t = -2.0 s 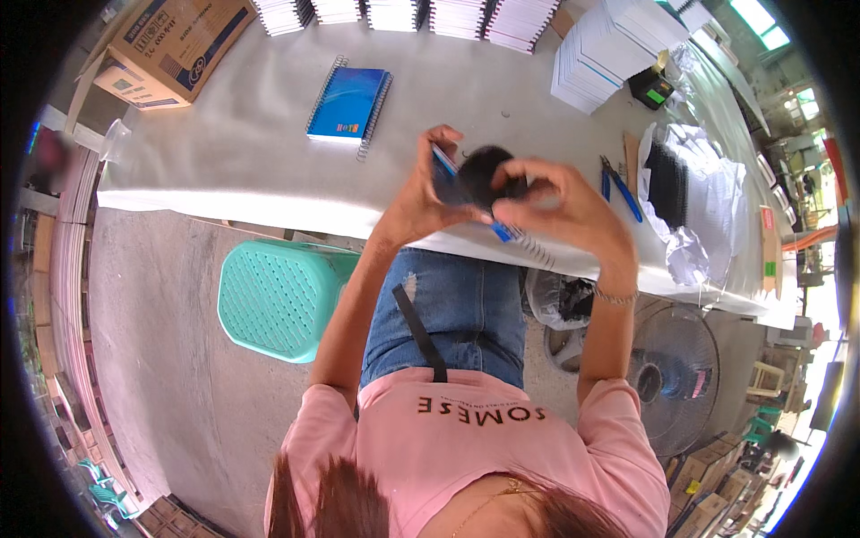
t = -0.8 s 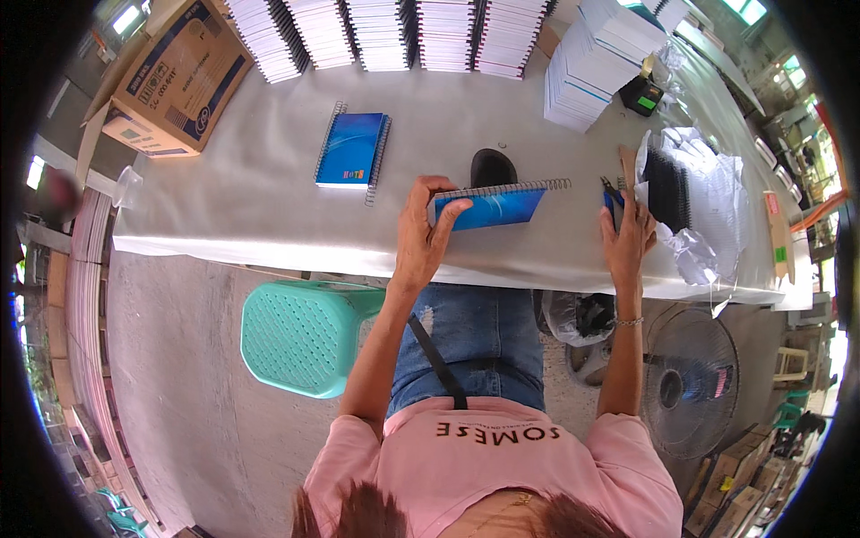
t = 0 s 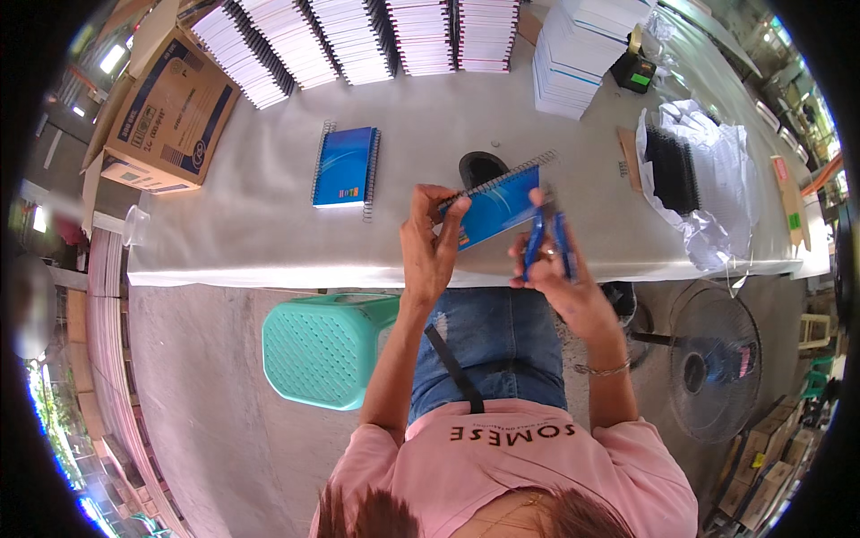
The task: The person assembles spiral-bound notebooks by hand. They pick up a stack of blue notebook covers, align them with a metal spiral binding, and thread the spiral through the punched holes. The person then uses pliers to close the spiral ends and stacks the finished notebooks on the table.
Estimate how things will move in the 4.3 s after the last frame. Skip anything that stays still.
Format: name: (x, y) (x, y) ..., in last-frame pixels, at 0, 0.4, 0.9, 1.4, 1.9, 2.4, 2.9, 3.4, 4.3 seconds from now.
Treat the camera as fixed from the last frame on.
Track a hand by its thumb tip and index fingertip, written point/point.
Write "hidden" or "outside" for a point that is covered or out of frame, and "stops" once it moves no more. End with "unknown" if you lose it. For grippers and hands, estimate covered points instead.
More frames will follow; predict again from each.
blue spiral notebook: (494, 207) (511, 220) (511, 227) (499, 225) (396, 192) (353, 150) (345, 158) stops
blue-handled pliers: (548, 235) (502, 237) (490, 269) (493, 283) (605, 203) (605, 196) (605, 195) (616, 204) (616, 204)
left hand: (460, 198)/(447, 202) (467, 210)/(458, 205) (460, 232)/(466, 213) (453, 245)/(459, 218) (337, 174)/(349, 149) (370, 169)/(372, 131) (345, 209)/(358, 168) (346, 210)/(348, 180) (351, 208)/(333, 170)
right hand: (542, 269)/(532, 204) (469, 267)/(495, 207) (491, 287)/(501, 229) (483, 301)/(481, 267) (588, 216)/(607, 187) (600, 204)/(611, 183) (601, 204)/(610, 182) (511, 189)/(511, 173) (376, 191)/(369, 165)

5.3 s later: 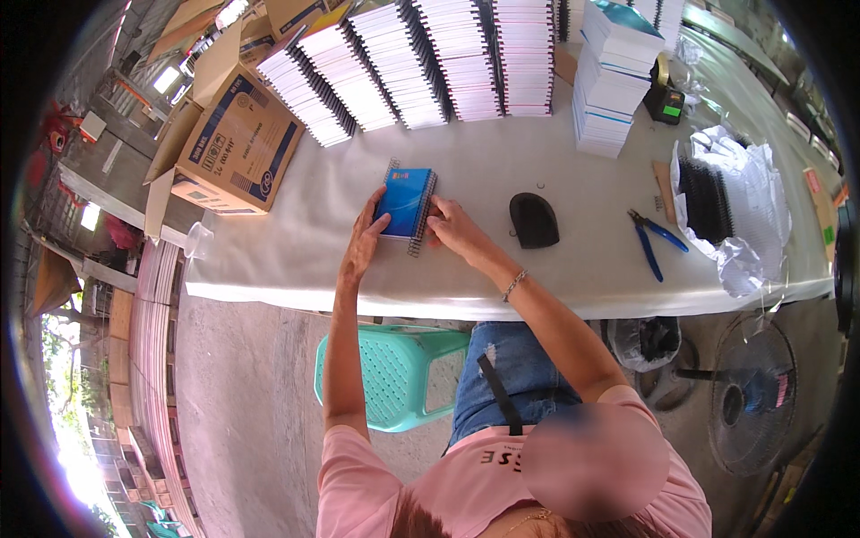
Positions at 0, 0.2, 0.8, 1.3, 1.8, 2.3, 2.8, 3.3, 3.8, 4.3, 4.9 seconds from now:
blue spiral notebook: hidden hidden (627, 18) (627, 18) (621, 15) (627, 14) outside (537, 229) (516, 242) stops
black rounded pad: (533, 219) (533, 219) (533, 219) (533, 219) (581, 213) (581, 205) stops
black spiral coil: hidden hidden hidden hidden hidden hidden hidden hidden (725, 218) (655, 191) (596, 238)
left hand: (389, 215)/(383, 187) (387, 211)/(382, 184) (386, 205)/(390, 185) (383, 191)/(381, 175) (572, 232)/(562, 192) (580, 209)/(573, 172) (600, 128)/(620, 68) (517, 224)/(528, 214) (561, 261)/(536, 237) (570, 247)/(539, 231) (566, 249)/(542, 237)
right hand: (427, 218)/(423, 206) (428, 215)/(425, 200) (685, 33)/(693, 20) (633, 23)/(652, 47) (636, 23)/(647, 40) (643, 26)/(655, 38) (649, 19)/(652, 7) (721, 194)/(728, 191) (736, 212)/(742, 214) (714, 187)/(704, 179) (586, 243)/(591, 231)

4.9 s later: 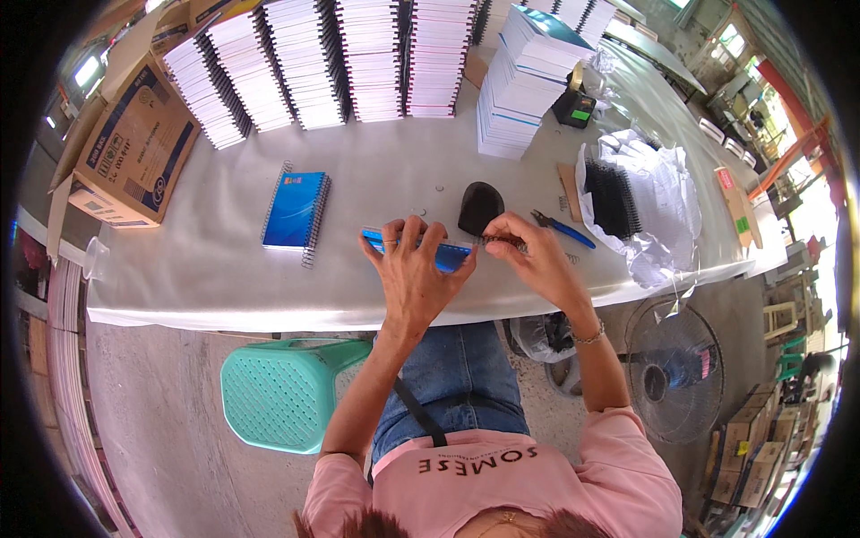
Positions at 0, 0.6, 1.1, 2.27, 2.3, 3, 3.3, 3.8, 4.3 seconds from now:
blue spiral notebook: (418, 250) (421, 248) (420, 248) (436, 259) (438, 259) (431, 261) (430, 261) (441, 268) (442, 265)
black rounded pad: (481, 207) (481, 207) (481, 207) (517, 244) (515, 258) (487, 257) (482, 272) (468, 227) (461, 234)
black spiral coil: (500, 241) (492, 244) (492, 248) (515, 282) (516, 282) (492, 287) (504, 305) (474, 278) (471, 277)
left hand: (468, 253)/(442, 242) (470, 253)/(442, 239) (454, 257)/(410, 224) (459, 275)/(411, 227) (460, 276)/(411, 226) (461, 278)/(399, 210) (458, 282)/(403, 215) (458, 284)/(412, 215) (459, 283)/(416, 216)
right hand: (489, 246)/(495, 233) (486, 249)/(489, 240) (484, 240)/(488, 231) (531, 268)/(513, 254) (530, 274)/(513, 257) (508, 285)/(497, 264) (494, 295)/(484, 273) (480, 255)/(475, 246) (462, 257)/(465, 242)

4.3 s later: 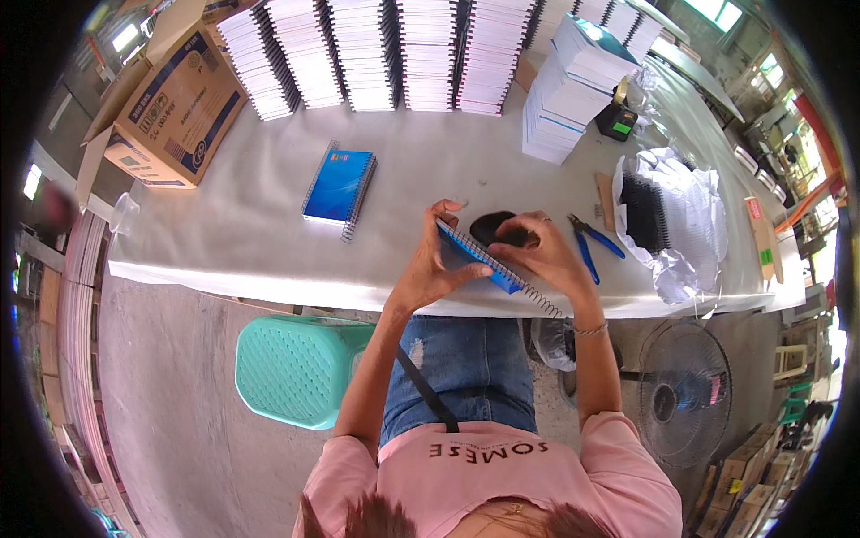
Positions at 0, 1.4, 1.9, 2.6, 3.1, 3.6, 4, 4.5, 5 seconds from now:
blue spiral notebook: (477, 256) (489, 247) (489, 245) (424, 211) (336, 181) stops
unbound blue notebook: hidden hidden hidden hidden hidden (599, 42) (599, 42) (582, 44) (469, 232)
black rounded pad: (497, 229) (512, 202) stops
blue-handled pliers: (589, 241) (519, 275) (464, 286) (547, 254) (587, 243) stops
black spiral coil: (503, 270) (502, 232) (494, 227) (425, 180) (312, 167) stops
left hand: (491, 275)/(456, 206) (468, 248)/(461, 237) (453, 254)/(453, 245) (384, 214)/(383, 209) (306, 183)/(293, 195) (310, 197)/(295, 205) (306, 196)/(291, 203) (303, 204)/(296, 199) (450, 231)/(459, 208)
right hand: (496, 250)/(500, 237) (516, 287)/(528, 254) (459, 302)/(464, 269) (540, 258)/(543, 241) (580, 241)/(583, 226) (641, 111)/(639, 101) (613, 33)/(617, 53) (608, 66)/(612, 54) (495, 232)/(488, 216)

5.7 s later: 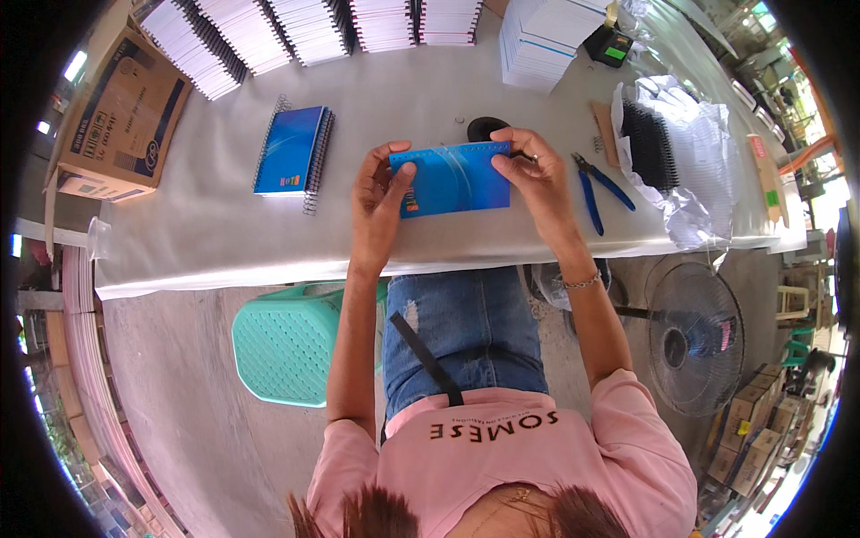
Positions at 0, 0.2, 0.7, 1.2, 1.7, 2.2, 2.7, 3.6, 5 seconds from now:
left hand: (412, 164)/(407, 144) (411, 162)/(405, 145) (417, 165)/(405, 147) (406, 162)/(393, 144) (406, 165)/(392, 146) (404, 167)/(389, 148) (404, 168)/(388, 153) (404, 176)/(388, 160) (404, 160)/(389, 147)
right hand: (494, 159)/(492, 138) (494, 157)/(493, 134) (524, 160)/(519, 141) (513, 173)/(505, 159) (510, 178)/(505, 162) (508, 179)/(503, 163) (512, 183)/(507, 171) (515, 190)/(511, 181) (511, 181)/(506, 172)

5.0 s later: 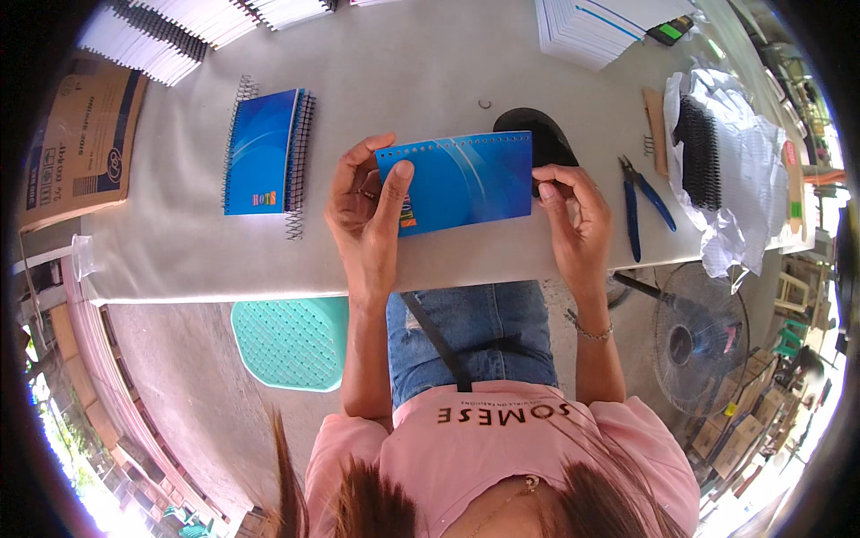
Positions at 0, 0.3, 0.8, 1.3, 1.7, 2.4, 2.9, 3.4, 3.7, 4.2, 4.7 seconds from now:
unbound blue notebook: (458, 182) (457, 179) (454, 173) (453, 173) (452, 170) (451, 167) (451, 170) (476, 185) (476, 196) stops
black rounded pad: (537, 132) (537, 132) (545, 142) (605, 114) stops
left hand: (410, 165)/(390, 141) (408, 163)/(389, 138) (402, 159)/(384, 132) (402, 158)/(384, 132) (402, 156)/(385, 127) (404, 155)/(388, 128) (402, 158)/(385, 128) (467, 181)/(466, 160) (472, 195)/(465, 179) (502, 207)/(463, 184) (510, 207)/(463, 183)
right hand: (545, 185)/(539, 173) (545, 179)/(539, 163) (539, 173)/(550, 148) (583, 133)/(601, 116) (515, 179)/(523, 141) (499, 179)/(504, 144) (502, 184)/(506, 154) (531, 179)/(538, 160) (709, 163)/(717, 160) (707, 171)/(708, 172) (748, 179)/(740, 159)

